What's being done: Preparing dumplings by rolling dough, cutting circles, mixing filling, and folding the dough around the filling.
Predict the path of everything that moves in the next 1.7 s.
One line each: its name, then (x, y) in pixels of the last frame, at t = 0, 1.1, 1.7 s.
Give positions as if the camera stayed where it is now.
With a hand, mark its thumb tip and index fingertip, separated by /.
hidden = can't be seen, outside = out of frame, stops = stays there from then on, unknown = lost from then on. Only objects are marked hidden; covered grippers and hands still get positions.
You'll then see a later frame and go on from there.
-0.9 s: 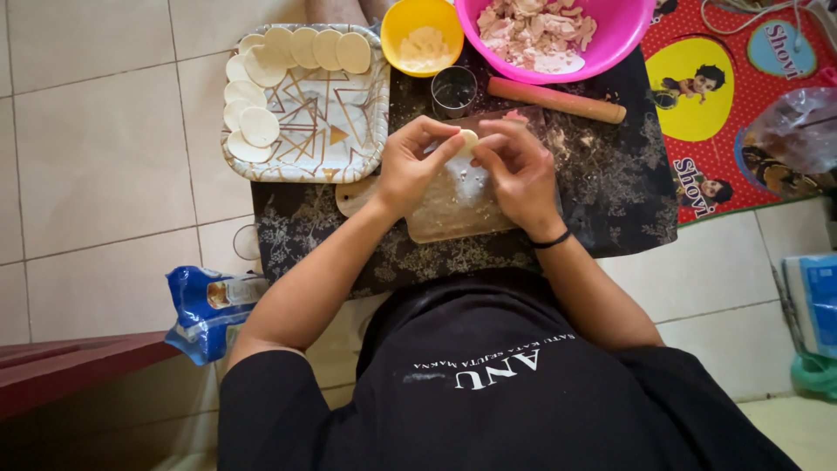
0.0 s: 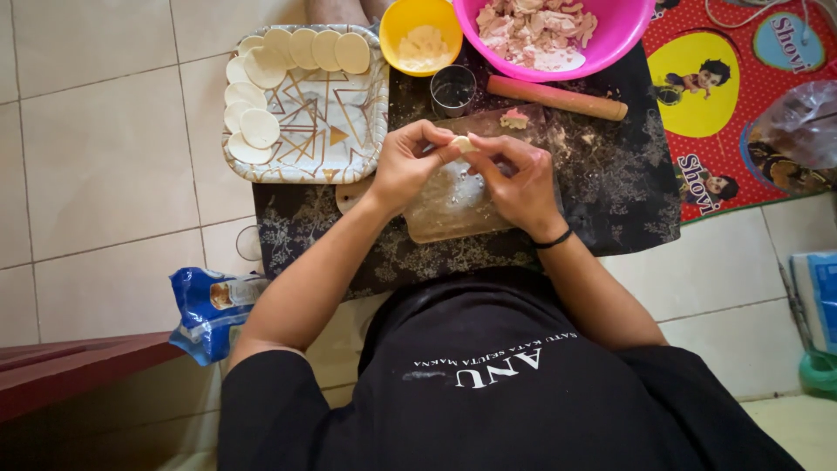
left hand: (466, 148)/(455, 139) (461, 138)/(459, 123) (466, 149)/(463, 134)
right hand: (465, 157)/(466, 139) (458, 158)/(480, 105) (462, 157)/(476, 116)

